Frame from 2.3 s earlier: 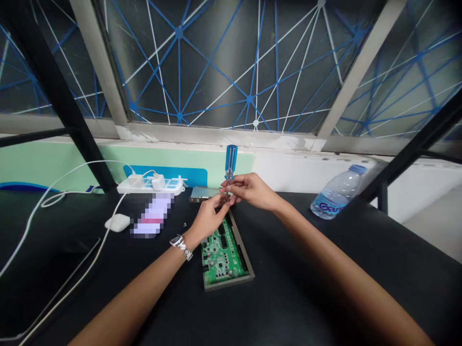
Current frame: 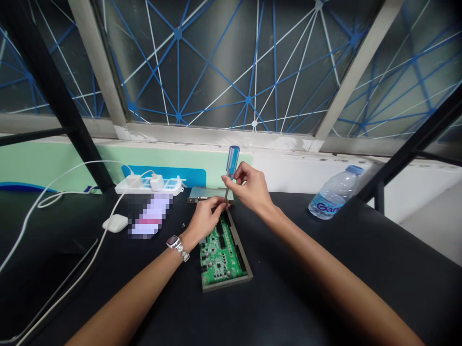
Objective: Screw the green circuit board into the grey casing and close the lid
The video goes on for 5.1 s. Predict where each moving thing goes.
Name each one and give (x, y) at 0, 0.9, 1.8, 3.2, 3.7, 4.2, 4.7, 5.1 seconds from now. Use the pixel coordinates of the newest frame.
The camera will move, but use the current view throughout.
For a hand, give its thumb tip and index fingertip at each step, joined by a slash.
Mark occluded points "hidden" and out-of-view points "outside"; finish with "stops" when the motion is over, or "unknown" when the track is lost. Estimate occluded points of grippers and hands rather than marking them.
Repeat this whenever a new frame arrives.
blue-handled screwdriver: (230, 177) (230, 177) (236, 168) (232, 177) (257, 162) (257, 168) (239, 182) (237, 183)
grey casing with green circuit board: (223, 251) (222, 250) (231, 245) (232, 246) (231, 250) (229, 257) (219, 246) (219, 246)
left hand: (226, 203)/(230, 203) (210, 211)/(212, 215) (211, 211)/(215, 214) (211, 212)/(214, 215) (219, 216)/(214, 210) (242, 238)/(230, 231) (199, 217)/(188, 223) (182, 226)/(185, 227)
right hand: (225, 178)/(237, 181) (229, 180)/(236, 181) (242, 163)/(232, 166) (226, 174)/(239, 180) (257, 152)/(259, 160) (259, 152)/(257, 161) (240, 168)/(240, 175) (237, 172)/(237, 179)

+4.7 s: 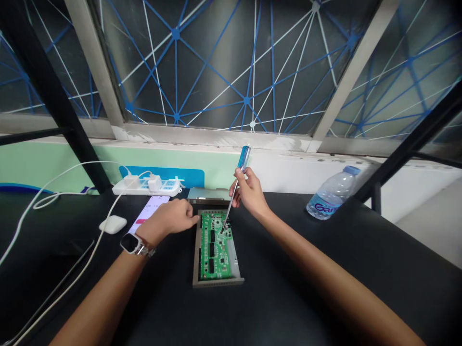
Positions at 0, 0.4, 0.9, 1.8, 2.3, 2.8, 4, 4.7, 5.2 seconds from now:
blue-handled screwdriver: (237, 183) (235, 184) (235, 186) (238, 184) (245, 179) (247, 178) (207, 172) (209, 175) (210, 174)
small silver screw: (181, 226) (181, 225) (181, 225) (199, 209) (209, 210) (209, 210) hidden hidden hidden
left hand: (197, 218)/(186, 224) (180, 226)/(183, 228) (180, 224)/(184, 223) (201, 212)/(199, 213) (208, 209)/(208, 209) (208, 208)/(208, 208) (206, 208)/(205, 210) (210, 207)/(208, 205) (211, 202)/(212, 203)
right hand: (238, 169)/(238, 176) (235, 172)/(235, 180) (234, 174)/(238, 180) (232, 176)/(241, 177) (239, 171)/(250, 173) (242, 170)/(251, 172) (199, 171)/(203, 168) (200, 178)/(203, 175) (199, 187)/(202, 183)

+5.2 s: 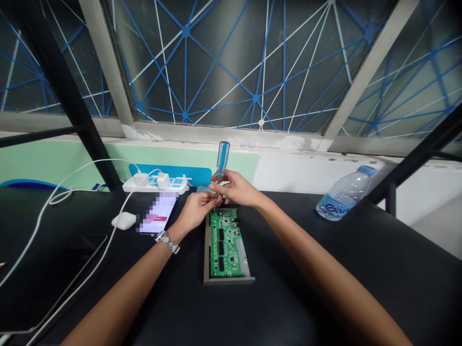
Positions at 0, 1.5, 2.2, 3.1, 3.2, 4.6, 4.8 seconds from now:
right hand: (210, 186)/(212, 181) (213, 188)/(210, 188) (210, 188)/(210, 183) (210, 185)/(218, 186) (210, 185)/(218, 186) (217, 177)/(221, 177) (215, 176)/(225, 178)

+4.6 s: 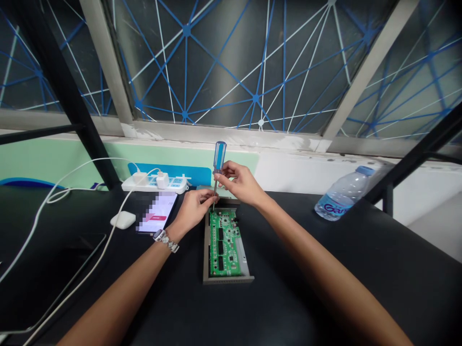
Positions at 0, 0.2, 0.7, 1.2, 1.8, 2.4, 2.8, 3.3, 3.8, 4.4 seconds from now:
blue-handled screwdriver: (217, 173) (219, 173) (218, 173) (217, 173) (218, 175) (219, 175) (219, 175) (220, 174) (231, 172) (241, 175)
left hand: (218, 198)/(220, 199) (217, 198)/(221, 198) (218, 197)/(222, 198) (216, 197)/(221, 199) (218, 200)/(222, 201) (219, 202)/(223, 205) (220, 201)/(221, 201) (218, 200)/(220, 198) (192, 216)/(188, 216) (190, 220)/(186, 220)
right hand: (217, 176)/(221, 177) (215, 175)/(225, 177) (218, 176)/(219, 176) (215, 175)/(221, 176) (218, 178)/(221, 177) (217, 179)/(224, 176) (219, 179)/(225, 175) (219, 178)/(227, 171) (227, 165)/(233, 165) (239, 165)/(245, 168)

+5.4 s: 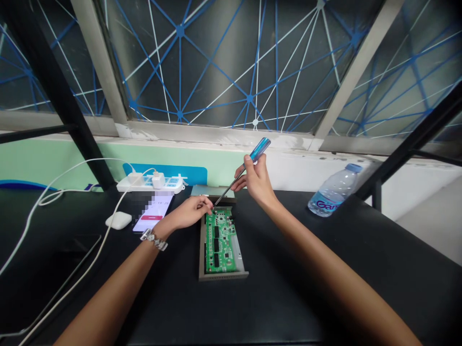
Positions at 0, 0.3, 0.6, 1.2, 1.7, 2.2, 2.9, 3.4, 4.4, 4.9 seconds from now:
blue-handled screwdriver: (243, 171) (243, 171) (243, 170) (241, 170) (242, 168) (239, 170) (237, 173) stops
left hand: (212, 207)/(213, 210) (216, 212)/(213, 213) (214, 211)/(213, 213) (215, 210)/(215, 211) (217, 211)/(216, 214) (217, 213)/(216, 215) (218, 213)/(215, 217) (218, 213)/(216, 217) (216, 210)/(219, 203) (208, 208)/(215, 209)
right hand: (246, 156)/(249, 162) (245, 156)/(249, 161) (242, 157)/(246, 162) (238, 160)/(241, 160) (238, 159)/(240, 158) (235, 163)/(237, 160) (229, 170)/(231, 163) (230, 168)/(231, 162) (230, 172)/(235, 172) (228, 175)/(231, 174)

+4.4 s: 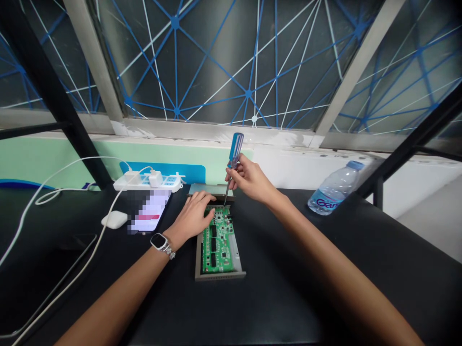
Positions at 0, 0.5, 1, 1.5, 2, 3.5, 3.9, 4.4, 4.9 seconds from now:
left hand: (213, 208)/(217, 202) (206, 207)/(212, 208) (225, 200)/(226, 197) (231, 195)/(233, 194) (233, 197)/(232, 193) (233, 195)/(228, 197) (229, 196)/(234, 197) (234, 198)/(225, 199) (230, 197)/(231, 200)
right hand: (227, 170)/(232, 170) (225, 173)/(227, 172) (225, 176)/(229, 174) (224, 180)/(226, 176) (225, 182)/(224, 183) (223, 186)/(227, 185) (225, 186)/(222, 185) (223, 186)/(229, 187) (225, 184)/(221, 183)

